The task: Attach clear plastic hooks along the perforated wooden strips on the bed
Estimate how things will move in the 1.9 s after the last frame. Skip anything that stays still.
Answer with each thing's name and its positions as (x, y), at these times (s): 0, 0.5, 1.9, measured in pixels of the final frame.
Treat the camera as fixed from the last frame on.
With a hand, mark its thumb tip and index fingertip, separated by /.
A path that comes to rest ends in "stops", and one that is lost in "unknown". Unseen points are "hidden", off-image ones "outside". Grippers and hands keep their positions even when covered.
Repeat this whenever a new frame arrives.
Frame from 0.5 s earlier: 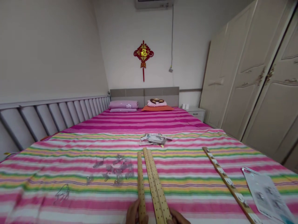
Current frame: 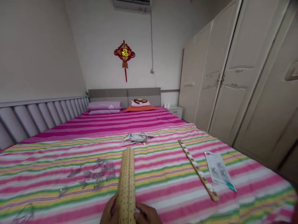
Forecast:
perforated wooden strip: (125, 185) hidden (126, 194)
perforated wooden strip: (121, 184) hidden (120, 192)
perforated wooden strip: (132, 185) hidden (132, 193)
perforated wooden strip with white-backed hooks: (196, 167) (195, 167) (187, 163)

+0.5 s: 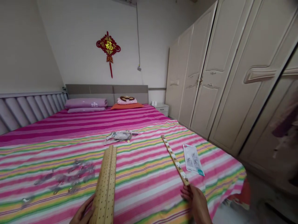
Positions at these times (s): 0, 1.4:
perforated wooden strip with white-backed hooks: (175, 159) (167, 157)
right hand: (190, 183)/(189, 186) (168, 175)/(173, 177)

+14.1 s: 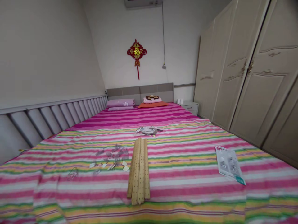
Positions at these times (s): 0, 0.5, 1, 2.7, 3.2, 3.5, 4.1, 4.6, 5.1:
perforated wooden strip with white-backed hooks: (147, 168) (147, 168) (147, 168) hidden (153, 163) stops
clear plastic hook with white backing: (126, 168) (126, 168) (126, 168) (122, 170) (120, 171) (121, 171) (144, 176) (157, 178) (157, 185)

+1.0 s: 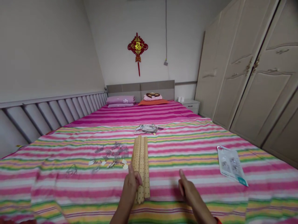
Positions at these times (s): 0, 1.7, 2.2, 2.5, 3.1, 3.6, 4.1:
perforated wooden strip with white-backed hooks: (147, 167) hidden (154, 163) stops
clear plastic hook with white backing: (125, 167) (122, 168) (120, 170) (120, 169) (146, 176) (158, 178) (158, 185)
left hand: (131, 165)/(140, 185) (124, 169)/(122, 167) (123, 168)/(119, 167) (124, 169)/(120, 166) (145, 177)/(147, 174) (157, 178)/(157, 180) (157, 183)/(156, 185)

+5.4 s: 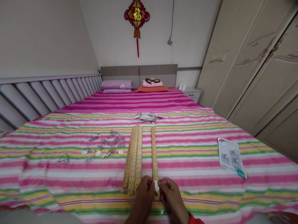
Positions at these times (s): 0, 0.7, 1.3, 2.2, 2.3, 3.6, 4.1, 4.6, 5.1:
clear plastic hook with white backing: (156, 186) (157, 187) (159, 183) (158, 175) stops
clear plastic hook with white backing: (121, 152) (121, 152) (121, 152) (121, 152) (121, 152) (157, 170) (161, 166) (160, 165) (158, 161)
left hand: (153, 181)/(153, 184) (153, 182)/(154, 180) (156, 177)/(155, 173) (117, 156)/(116, 149) (117, 157)/(116, 149) (158, 171)/(155, 172) (158, 171)/(158, 172) (160, 172)/(162, 172) (156, 158)/(155, 159)
right hand: (157, 180)/(161, 187) (157, 180)/(162, 187) (157, 176)/(156, 176) (162, 168)/(162, 168) (162, 168)/(162, 168) (162, 168)/(160, 164) (162, 171)/(162, 171) (164, 163)/(163, 169) (161, 159)/(161, 163)

